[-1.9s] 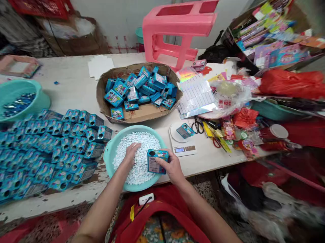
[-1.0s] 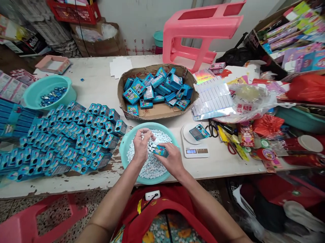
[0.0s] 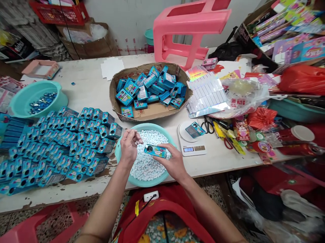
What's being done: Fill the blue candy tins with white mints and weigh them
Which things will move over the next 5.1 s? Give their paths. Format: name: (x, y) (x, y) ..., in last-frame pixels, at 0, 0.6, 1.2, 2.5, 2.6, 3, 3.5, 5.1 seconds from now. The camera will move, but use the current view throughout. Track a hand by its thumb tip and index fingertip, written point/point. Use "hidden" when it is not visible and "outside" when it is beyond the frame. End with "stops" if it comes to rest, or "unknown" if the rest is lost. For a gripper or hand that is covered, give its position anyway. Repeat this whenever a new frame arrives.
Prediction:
blue candy tin: (155, 151) (166, 148) (159, 157) (159, 155) (160, 153) (165, 157) (169, 153) (180, 163)
left hand: (135, 131)/(139, 133) (155, 145)/(152, 146) (145, 137)/(144, 140) (150, 135)/(152, 141) (149, 135)/(152, 140) (145, 133)/(148, 136) (155, 143)/(153, 147) (149, 142)/(148, 145)
right hand: (154, 155)/(157, 146) (165, 153)/(169, 145) (154, 160)/(155, 152) (156, 159)/(158, 150) (156, 158)/(158, 150) (164, 161)/(167, 151) (169, 158)/(173, 149) (182, 171)/(185, 159)

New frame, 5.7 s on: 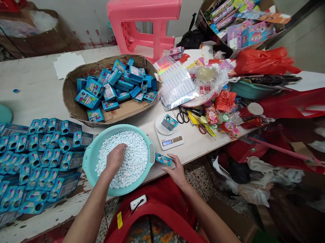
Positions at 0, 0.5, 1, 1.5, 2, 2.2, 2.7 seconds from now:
blue candy tin: (170, 123) (170, 123) (153, 138) (153, 135) (169, 125) stops
left hand: (125, 149)/(128, 147) (125, 148)/(124, 146) (123, 136)/(132, 137) (127, 145)/(127, 143) (126, 148)/(125, 145) (126, 147)/(125, 144) (130, 145)/(130, 143)
right hand: (164, 167)/(168, 156) (167, 126)/(174, 120) (155, 142)/(154, 132) (153, 141)/(156, 132) (170, 129)/(175, 124) (180, 140)/(181, 136) (167, 159)/(169, 155)

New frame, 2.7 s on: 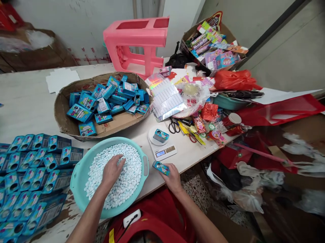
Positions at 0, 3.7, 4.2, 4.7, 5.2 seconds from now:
blue candy tin: (161, 136) (161, 136) (163, 135) (77, 199) (63, 214)
left hand: (124, 159)/(124, 156) (132, 154)/(128, 143) (162, 138)/(164, 132) (80, 204)/(65, 202) (71, 215)/(48, 221)

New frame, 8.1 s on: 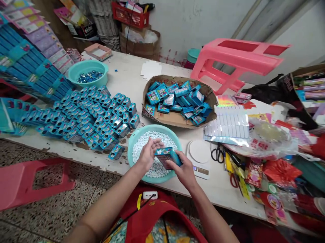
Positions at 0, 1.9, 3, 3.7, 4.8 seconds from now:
blue candy tin: (167, 157) (94, 160) (72, 144) (69, 141) hidden
blue candy tin: (116, 153) (116, 153) (109, 142) (99, 135) hidden
left hand: (153, 138)/(162, 142) (92, 165)/(91, 157) (79, 145)/(60, 138) (79, 145)/(60, 137) (126, 124)/(112, 125)
right hand: (168, 162)/(171, 153) (94, 166)/(101, 156) (94, 145)/(110, 134) (91, 141)/(105, 127) (113, 109)/(120, 99)

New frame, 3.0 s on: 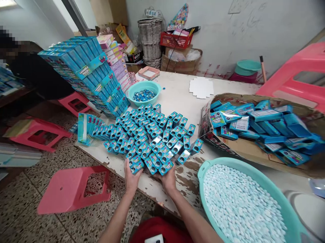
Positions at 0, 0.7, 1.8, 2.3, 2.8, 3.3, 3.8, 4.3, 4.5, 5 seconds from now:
blue candy tin: (166, 167) (159, 158) hidden hidden hidden hidden hidden hidden hidden hidden
left hand: (141, 168)/(127, 158) (145, 170)/(131, 159) (184, 148)/(168, 147) (223, 179)/(212, 164) (226, 177)/(215, 167) outside/(294, 236) (258, 195)/(251, 190) (259, 190)/(253, 189) (253, 186)/(255, 189) (290, 188)/(294, 197)
right hand: (156, 171)/(171, 159) (159, 168)/(169, 151) (181, 132)/(182, 119) (302, 122)/outside unknown

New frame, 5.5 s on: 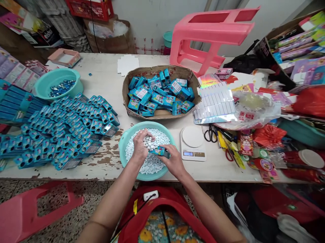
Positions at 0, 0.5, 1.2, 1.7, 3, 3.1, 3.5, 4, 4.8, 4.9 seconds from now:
blue candy tin: (160, 152) (161, 150) (159, 149) (167, 148) (163, 152) (162, 154) (161, 152) (161, 151) (164, 149) (167, 144)
left hand: (147, 130)/(148, 135) (150, 130)/(150, 134) (152, 130)/(153, 133) (157, 139)/(155, 137) (150, 130)/(151, 137) (150, 131)/(150, 137) (149, 131)/(150, 137) (149, 128)/(151, 133) (151, 137)/(149, 138) (148, 134)/(147, 134)
right hand: (158, 155)/(158, 146) (157, 154)/(159, 145) (157, 152)/(159, 144) (166, 154)/(170, 145) (159, 157)/(161, 149) (159, 157)/(161, 149) (159, 156)/(161, 148) (158, 154)/(160, 146) (165, 152)/(167, 144) (166, 150)/(169, 142)

